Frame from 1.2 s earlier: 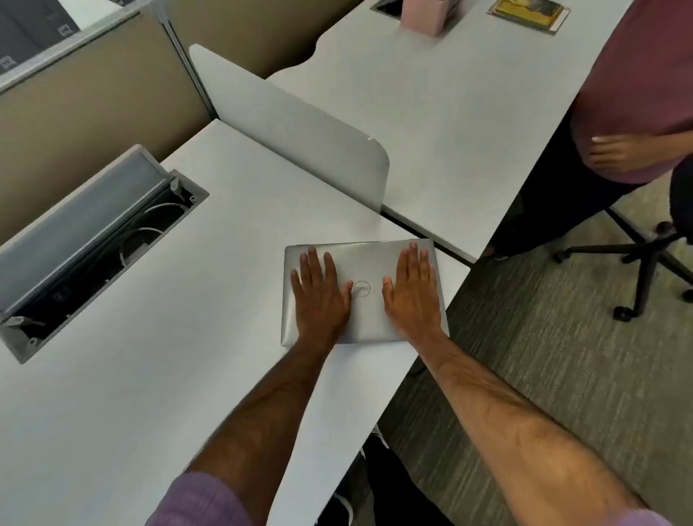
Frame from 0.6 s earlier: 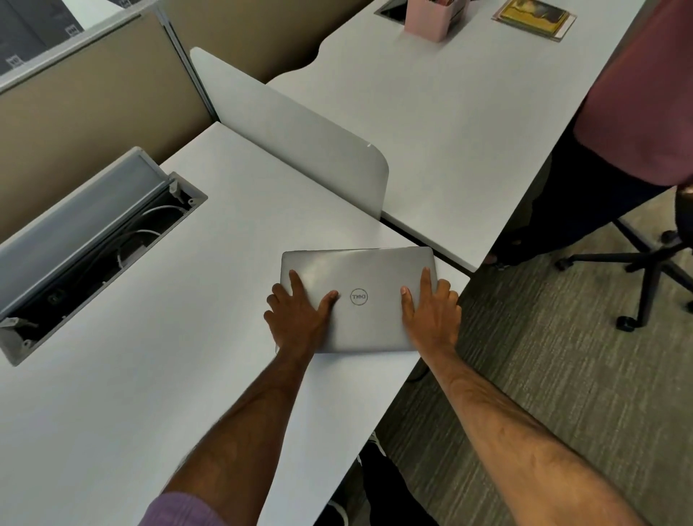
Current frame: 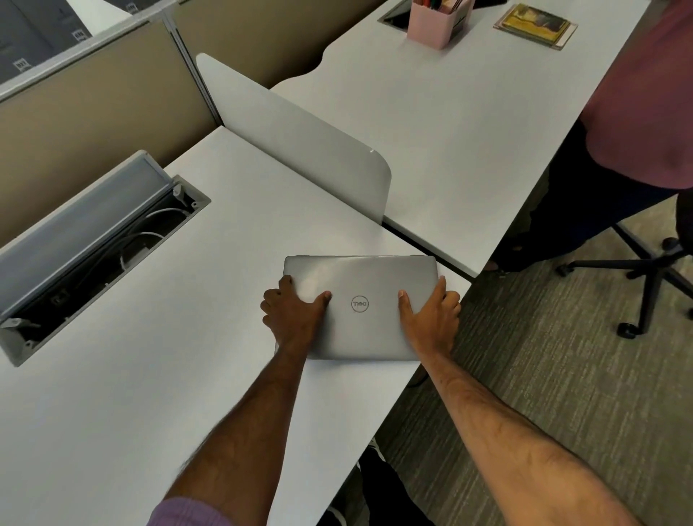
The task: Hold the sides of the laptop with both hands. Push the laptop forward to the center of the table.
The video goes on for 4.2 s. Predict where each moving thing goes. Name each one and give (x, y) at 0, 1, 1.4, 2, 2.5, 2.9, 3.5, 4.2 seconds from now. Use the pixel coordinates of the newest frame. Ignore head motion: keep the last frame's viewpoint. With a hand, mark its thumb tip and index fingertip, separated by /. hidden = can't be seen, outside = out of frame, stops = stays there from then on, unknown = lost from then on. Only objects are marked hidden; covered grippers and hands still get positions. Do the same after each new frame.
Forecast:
silver Dell laptop: (360, 306) (360, 315) (338, 319) (280, 337) (223, 365) (173, 395) (117, 440) (109, 449)
left hand: (329, 294)/(291, 282) (328, 302)/(291, 288) (303, 308)/(263, 296) (242, 335)/(201, 327) (178, 370)/(137, 368) (121, 408)/(77, 411) (61, 461)/(13, 473) (49, 474)/(1, 490)
right hand: (401, 293)/(444, 283) (403, 294)/(443, 278) (378, 294)/(417, 275) (320, 307)/(356, 281) (261, 327)/(297, 293) (207, 351)/(244, 312) (151, 389)/(189, 342) (141, 400)/(178, 351)

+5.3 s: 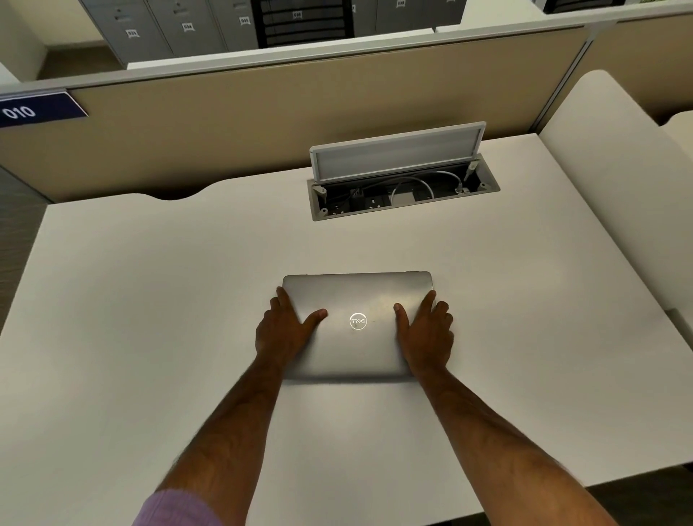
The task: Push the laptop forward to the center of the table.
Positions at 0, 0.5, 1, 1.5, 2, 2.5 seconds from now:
silver Dell laptop: (358, 323) (358, 324) (358, 324) (357, 325) (341, 321) (332, 329)
left hand: (324, 310)/(277, 289) (323, 311)/(275, 291) (315, 305)/(284, 318) (319, 305)/(277, 312) (299, 309)/(258, 323) (290, 319)/(252, 332)
right hand: (398, 309)/(433, 302) (398, 317)/(431, 312) (395, 315)/(439, 303) (393, 314)/(430, 312) (375, 305)/(410, 296) (365, 312)/(400, 303)

